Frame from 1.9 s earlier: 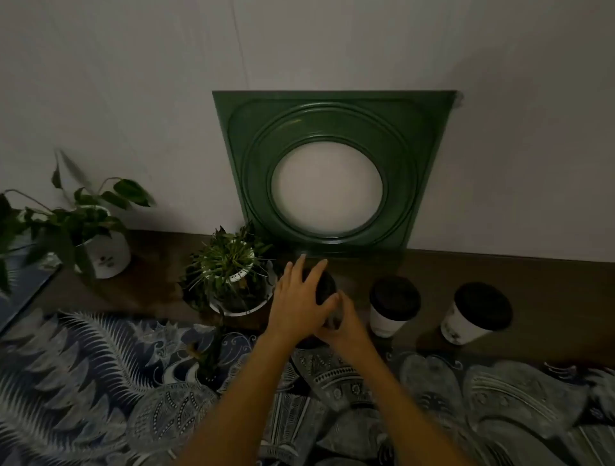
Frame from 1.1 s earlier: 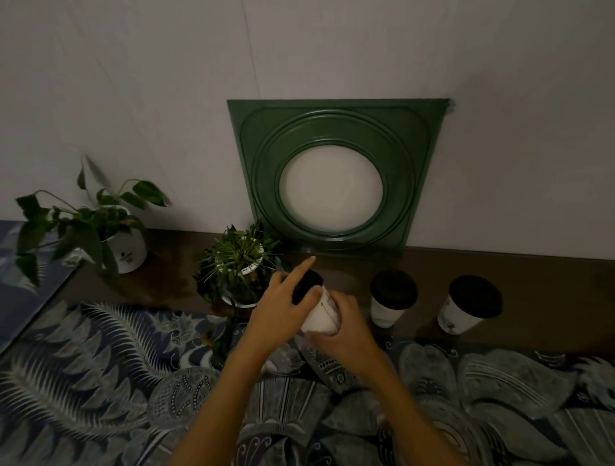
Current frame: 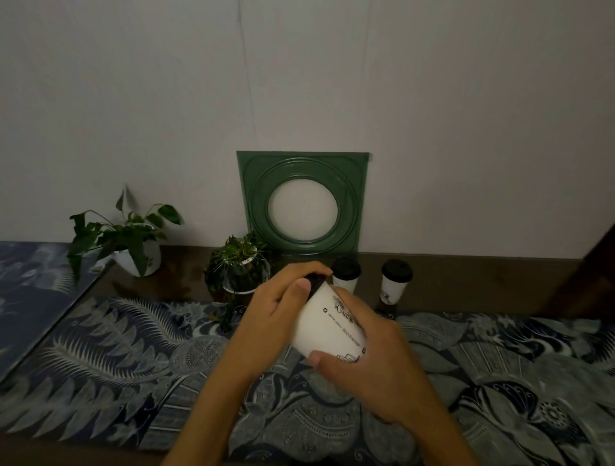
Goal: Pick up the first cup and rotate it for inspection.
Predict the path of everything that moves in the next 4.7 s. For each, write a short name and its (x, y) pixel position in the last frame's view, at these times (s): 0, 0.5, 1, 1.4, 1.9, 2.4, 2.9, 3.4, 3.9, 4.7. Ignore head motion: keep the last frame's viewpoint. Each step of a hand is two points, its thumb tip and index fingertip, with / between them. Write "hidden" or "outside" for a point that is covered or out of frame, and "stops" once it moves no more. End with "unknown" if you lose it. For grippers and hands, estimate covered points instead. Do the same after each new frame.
white printed paper cup with black lid: (328, 325) (336, 322) (344, 301) (344, 309) (329, 311) (337, 337) (335, 345) (336, 343) (342, 334) (346, 338)
left hand: (306, 274)/(331, 270) (330, 278)/(339, 260) (304, 236)/(339, 231) (305, 248)/(341, 238) (301, 239)/(325, 235) (284, 243)/(323, 236) (274, 237)/(319, 235) (286, 238)/(322, 235) (290, 239)/(328, 244) (297, 235)/(334, 248)
right hand: (309, 358)/(324, 284) (328, 344)/(339, 280) (335, 338)/(365, 256) (345, 352)/(362, 277) (312, 359)/(346, 266) (342, 378)/(333, 298) (353, 402)/(329, 303) (320, 384)/(349, 278) (320, 396)/(357, 274) (323, 401)/(375, 275)

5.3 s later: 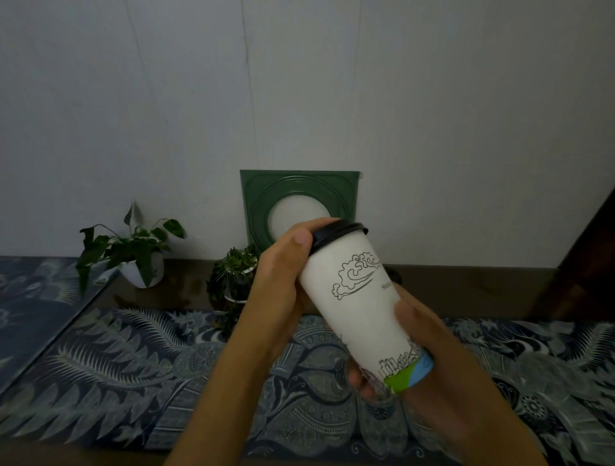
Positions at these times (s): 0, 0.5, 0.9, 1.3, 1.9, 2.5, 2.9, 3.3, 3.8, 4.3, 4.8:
white printed paper cup with black lid: (363, 303) (363, 296) (365, 309) (360, 298) (360, 317) (360, 317) (359, 314) (359, 314) (362, 318) (395, 282) (393, 265)
left hand: (310, 226)/(341, 224) (317, 222)/(344, 219) (309, 226)/(346, 223) (322, 223)/(347, 222) (304, 231)/(344, 228) (304, 228)/(342, 224) (311, 231)/(342, 231) (310, 232)/(335, 224) (297, 234)/(332, 228) (313, 258)/(348, 261) (328, 267)/(388, 273)
right hand: (440, 354)/(340, 285) (350, 342)/(371, 253) unknown

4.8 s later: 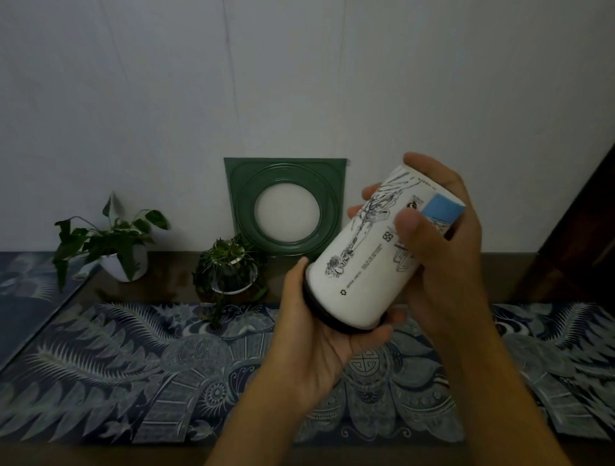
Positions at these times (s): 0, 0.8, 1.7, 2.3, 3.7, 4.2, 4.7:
white printed paper cup with black lid: (379, 252) (374, 241) (383, 231) (385, 246) (411, 258) (405, 266) (397, 252)
left hand: (314, 255)/(374, 260) (314, 244)/(378, 254) (297, 237)/(352, 238) (306, 247)/(385, 260) (353, 284)/(352, 246) (319, 270)/(394, 276) (367, 294)/(343, 249)
right hand: (386, 213)/(402, 164) (380, 195)/(381, 164) (396, 196)/(379, 168) (404, 218)/(385, 170) (445, 218)/(418, 184) (436, 222)/(408, 180) (415, 207)/(410, 186)

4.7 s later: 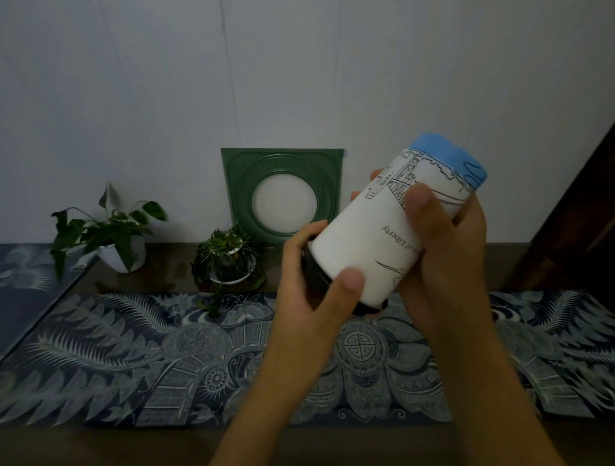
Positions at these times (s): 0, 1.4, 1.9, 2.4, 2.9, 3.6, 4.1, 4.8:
white printed paper cup with black lid: (391, 228) (376, 231) (358, 227) (325, 248) (309, 270) (282, 326) (263, 381) (250, 432)
left hand: (363, 265)/(340, 227) (313, 234)/(353, 240) (290, 212)/(301, 193) (293, 216)/(290, 196) (315, 257)/(297, 224) (254, 310)/(277, 294) (247, 368)/(254, 367) (234, 425)/(239, 417)
right hand: (408, 181)/(405, 167) (387, 191)/(404, 159) (376, 242)/(408, 173) (328, 300)/(343, 245) (334, 265)/(310, 245) (300, 310)/(288, 296) (278, 367)/(272, 362) (266, 420)/(262, 413)

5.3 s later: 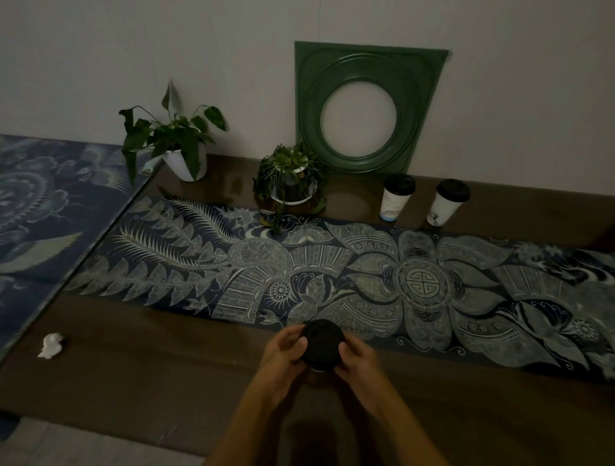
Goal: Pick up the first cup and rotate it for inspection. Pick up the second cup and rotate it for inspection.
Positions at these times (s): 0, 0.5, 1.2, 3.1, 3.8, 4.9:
white printed paper cup with black lid: (396, 198) (396, 198) (396, 198) (401, 186) (442, 172) (462, 190)
left hand: (308, 343)/(309, 332) (310, 329)/(303, 308) (387, 224)/(367, 178) (411, 162)/(405, 152) (443, 122)/(471, 126) (457, 125)/(491, 129)
right hand: (337, 346)/(331, 335) (342, 331)/(349, 311) (411, 229)/(443, 188) (388, 196)/(405, 177) (427, 189)/(450, 146) (444, 225)/(483, 147)

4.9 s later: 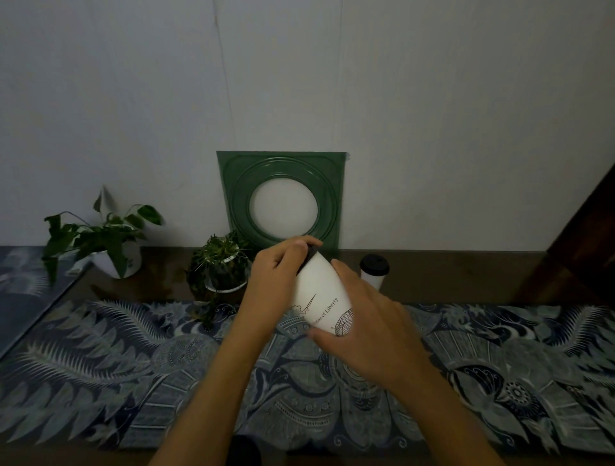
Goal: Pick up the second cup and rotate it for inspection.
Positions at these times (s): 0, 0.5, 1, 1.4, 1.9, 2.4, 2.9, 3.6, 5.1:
white printed paper cup with black lid: (322, 295) (328, 294) (327, 301) (329, 322) (321, 310) (315, 325) (310, 327) (306, 315) (318, 335)
left hand: (302, 242)/(328, 244) (306, 240)/(327, 229) (305, 238)/(327, 241) (295, 241)/(325, 244) (287, 240)/(318, 248) (282, 236)/(307, 247) (273, 239)/(304, 248) (275, 241)/(290, 273) (269, 235)/(304, 241)
right hand: (304, 334)/(333, 255) (314, 328)/(328, 265) (305, 340)/(336, 260) (334, 330)/(322, 291) (300, 345)/(331, 265) (310, 343)/(318, 282) (306, 353)/(318, 279) (287, 366)/(326, 267) (332, 356)/(313, 301)

